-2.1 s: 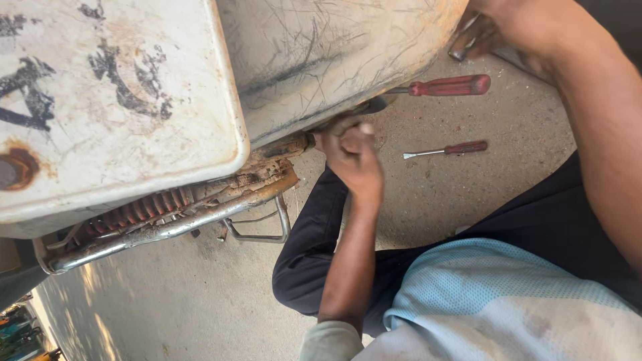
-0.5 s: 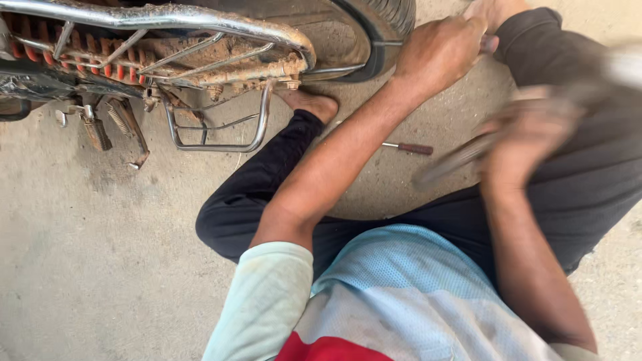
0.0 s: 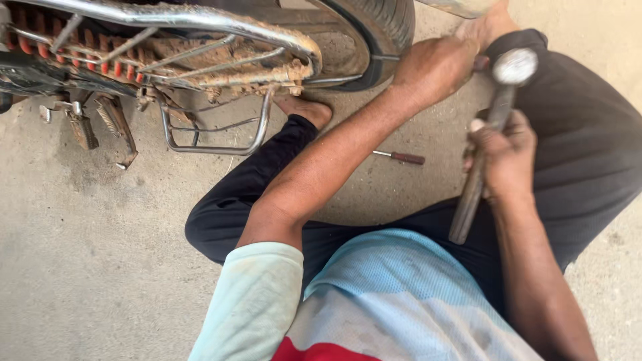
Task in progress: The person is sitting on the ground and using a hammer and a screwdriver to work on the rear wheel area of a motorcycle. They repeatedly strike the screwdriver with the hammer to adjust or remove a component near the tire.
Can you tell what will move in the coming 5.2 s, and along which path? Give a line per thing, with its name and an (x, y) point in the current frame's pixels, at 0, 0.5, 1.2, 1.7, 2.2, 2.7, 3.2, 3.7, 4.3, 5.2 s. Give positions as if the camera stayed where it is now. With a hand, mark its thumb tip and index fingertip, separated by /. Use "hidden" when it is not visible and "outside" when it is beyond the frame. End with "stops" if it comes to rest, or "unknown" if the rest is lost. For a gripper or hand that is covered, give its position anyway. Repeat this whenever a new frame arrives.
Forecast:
hammer with steel head and dark handle: (492, 135) (552, 150) (440, 135) (416, 130) (392, 123) (392, 123) (392, 123) (392, 123) (392, 123) (408, 146)
large red-handled screwdriver: (436, 60) (433, 69) (380, 126) (318, 158) (291, 170) (267, 150) (309, 136) hidden hidden (418, 99)
steel tire lever: (336, 80) (336, 80) (336, 80) (336, 80) (342, 101) (343, 74) (321, 52) (321, 62) (314, 64) hidden
left hand: (488, 61)/(460, 61) (472, 63)/(453, 64) (396, 147)/(396, 142) (335, 161)/(325, 162) (282, 180)/(270, 169) (251, 140)/(253, 135) (273, 112)/(292, 97) (307, 92)/(323, 82) (304, 94)/(316, 88) (445, 137)/(431, 123)
right hand: (479, 123)/(495, 117) (518, 116)/(522, 110) (439, 104)/(439, 109) (396, 124)/(406, 120) (325, 110)/(318, 126) (297, 107)/(297, 108) (310, 109)/(315, 103) (314, 84)/(316, 74) (302, 75)/(310, 85) (396, 99)/(397, 102)

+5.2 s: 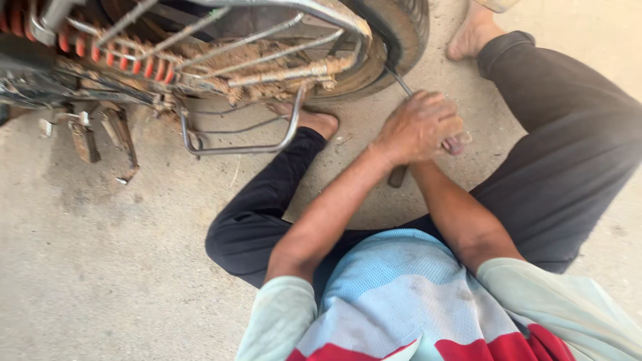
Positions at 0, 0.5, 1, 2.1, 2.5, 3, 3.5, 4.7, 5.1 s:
hammer with steel head and dark handle: (406, 160) (456, 153) (485, 156) (503, 143) (493, 121) (439, 91) stops
large red-handled screwdriver: (426, 112) (445, 78) (446, 84) (443, 66) (444, 55) (446, 72) (429, 62) (415, 85) (400, 100)
motorcycle rear wheel: (291, 35) (291, 35) (291, 35) (291, 35) (291, 35) (291, 35) (291, 35) (264, 27) (268, 33)
left hand: (459, 144)/(447, 131) (491, 106)/(467, 94) (488, 105)/(477, 92) (484, 81)/(470, 76) (468, 68)/(465, 63) (357, 87)/(344, 88) (342, 33)/(339, 33) (330, 60)/(327, 59) (336, 47)/(332, 47)
right hand: (393, 117)/(394, 120) (463, 124)/(457, 132) (477, 161)/(481, 155) (486, 150)/(486, 148) (458, 126)/(462, 125) (460, 55)/(442, 68) (438, 74)/(431, 57) (415, 85)/(409, 85) (398, 101)/(391, 96)

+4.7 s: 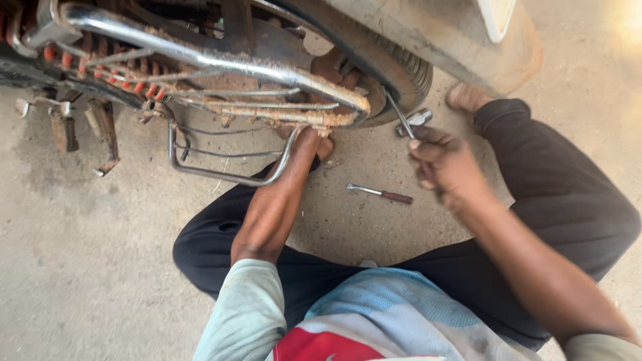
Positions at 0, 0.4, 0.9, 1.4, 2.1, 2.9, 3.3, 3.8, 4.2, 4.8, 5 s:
hammer with steel head and dark handle: (421, 130) (421, 130) (421, 130) (421, 130) (421, 130) (421, 130) (421, 130) (421, 130) (436, 153) (452, 177) (458, 172)
large red-handled screwdriver: (413, 138) (396, 148) (391, 142) (388, 145) (378, 108) (383, 123) (385, 131) (397, 125) (417, 149) (396, 161) (383, 167)
motorcycle rear wheel: (271, 60) (272, 64) (280, 57) (286, 66) (284, 58) (282, 68) (260, 94) (258, 107) (253, 127) stops
left hand: (332, 93)/(328, 90) (340, 81)/(335, 79) (352, 62)/(347, 59) (340, 63)/(337, 62) (334, 60)/(331, 60) (331, 55)/(328, 54) (339, 40)/(331, 42) (337, 38)/(330, 34) (387, 166)/(404, 150) (422, 195)/(400, 180) (415, 191)/(386, 176)
right hand: (413, 140)/(407, 137) (394, 151)/(387, 142) (387, 147)/(385, 137) (376, 151)/(379, 148) (338, 118)/(345, 98) (322, 147)/(339, 126) (373, 138)/(380, 122) (423, 133)/(429, 121) (425, 186)/(423, 183) (448, 149)/(439, 147) (429, 143)/(430, 134)

